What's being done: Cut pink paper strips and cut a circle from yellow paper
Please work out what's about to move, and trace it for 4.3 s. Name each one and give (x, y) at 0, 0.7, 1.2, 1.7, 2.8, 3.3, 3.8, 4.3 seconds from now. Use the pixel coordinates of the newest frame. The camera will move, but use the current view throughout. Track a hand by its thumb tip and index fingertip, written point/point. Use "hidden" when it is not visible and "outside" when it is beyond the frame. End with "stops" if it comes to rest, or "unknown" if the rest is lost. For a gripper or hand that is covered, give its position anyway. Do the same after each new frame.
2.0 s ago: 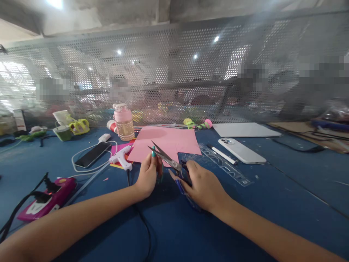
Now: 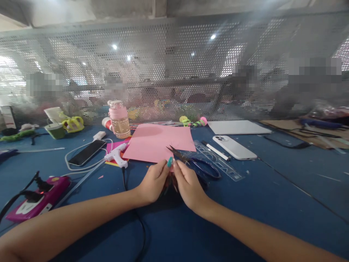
right hand: (174, 162)/(175, 175) (169, 169)/(171, 173) (173, 168)/(178, 179) (175, 163)/(174, 176) (178, 161)/(168, 168) (177, 160)/(171, 171) (176, 163)/(170, 171) (174, 164)/(178, 179)

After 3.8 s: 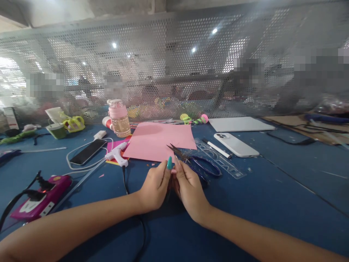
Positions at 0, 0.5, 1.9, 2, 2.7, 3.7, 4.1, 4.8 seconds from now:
left hand: (171, 166)/(173, 174) (168, 167)/(166, 176) (172, 161)/(169, 172) (173, 161)/(169, 172) (165, 162)/(164, 171) (171, 160)/(170, 167) (171, 161)/(167, 171) (167, 169)/(167, 177)
right hand: (175, 162)/(170, 170) (173, 163)/(177, 178) (173, 163)/(175, 177) (174, 163)/(175, 178) (173, 162)/(177, 176) (171, 161)/(173, 173) (172, 163)/(176, 175) (177, 161)/(173, 179)

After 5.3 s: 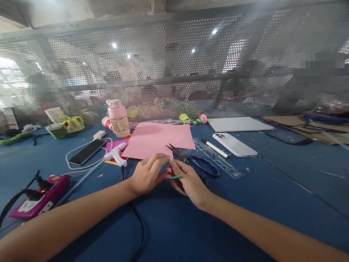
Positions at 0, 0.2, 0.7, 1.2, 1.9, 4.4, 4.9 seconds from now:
left hand: (171, 174)/(171, 162) (169, 172)/(170, 165) (173, 176)/(165, 174) (174, 177)/(168, 174) (120, 136)/(119, 137) unknown
right hand: (169, 161)/(170, 172) (168, 160)/(169, 174) (168, 163)/(171, 177) (165, 164)/(171, 175) (179, 165)/(178, 153) (140, 171)/(152, 155) (143, 169)/(154, 154)

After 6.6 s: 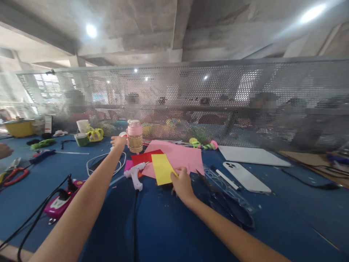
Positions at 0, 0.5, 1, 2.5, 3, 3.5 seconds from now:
short red paper cup: hidden hidden (126, 119) (164, 166) (163, 166) (176, 163)
red and white paper cup: (124, 137) (123, 127) (121, 115) (154, 130) (153, 133) (152, 136)
right hand: (173, 172)/(174, 168) (172, 172)/(171, 169) (174, 176)/(177, 167) (162, 174)/(169, 164) (161, 170)/(168, 164) (171, 168)/(178, 162)

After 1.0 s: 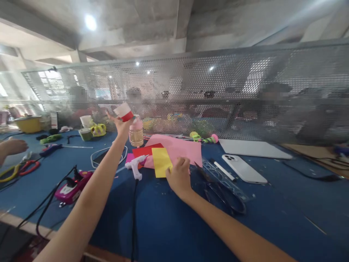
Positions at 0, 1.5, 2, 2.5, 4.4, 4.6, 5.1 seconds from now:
yellow paper piece: (162, 162) (175, 177) stops
short red paper cup: (126, 114) (162, 159) (162, 159) (174, 156) (183, 169) (171, 155) (165, 155)
red and white paper cup: (121, 111) (155, 125) (153, 128) (151, 131) stops
clear plastic stencil ruler: (226, 181) (226, 181) (226, 181) (226, 181) (226, 181) (226, 181) (219, 170)
left hand: (134, 118)/(122, 110) (158, 130)/(156, 120) (159, 120)/(157, 117) (169, 138)/(170, 138) (183, 180)/(176, 156) (174, 165)/(164, 144) (170, 162)/(162, 146)
right hand: (171, 168)/(175, 160) (161, 166)/(167, 157) (159, 163)/(166, 157) (169, 161)/(176, 155) (240, 168)/(234, 165) (230, 146)/(229, 145) (216, 175)/(225, 167)

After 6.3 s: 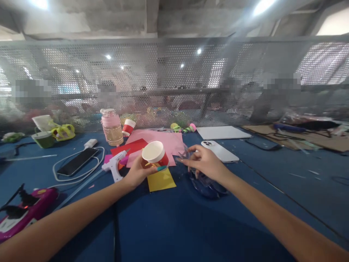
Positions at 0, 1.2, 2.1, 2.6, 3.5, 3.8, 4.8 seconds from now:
short red paper cup: (155, 155) (160, 160) (160, 160) (153, 153) (158, 159) stops
clear plastic stencil ruler: (185, 156) (176, 174) (176, 173) (195, 147) (198, 159) stops
white marker pen: (206, 155) (206, 155) (206, 155) (206, 151) (207, 146) (208, 139) (194, 219)
left hand: (161, 168)/(156, 150) (166, 172)/(159, 155) (165, 172)/(158, 157) (158, 162)/(153, 152) (161, 173)/(155, 155) (154, 149)/(142, 132) (138, 144)/(128, 156)
right hand: (180, 160)/(186, 155) (169, 180)/(173, 161) (170, 182)/(173, 161) (193, 149)/(196, 142) (211, 153)/(199, 146) (201, 142)/(198, 141) (197, 239)/(201, 239)

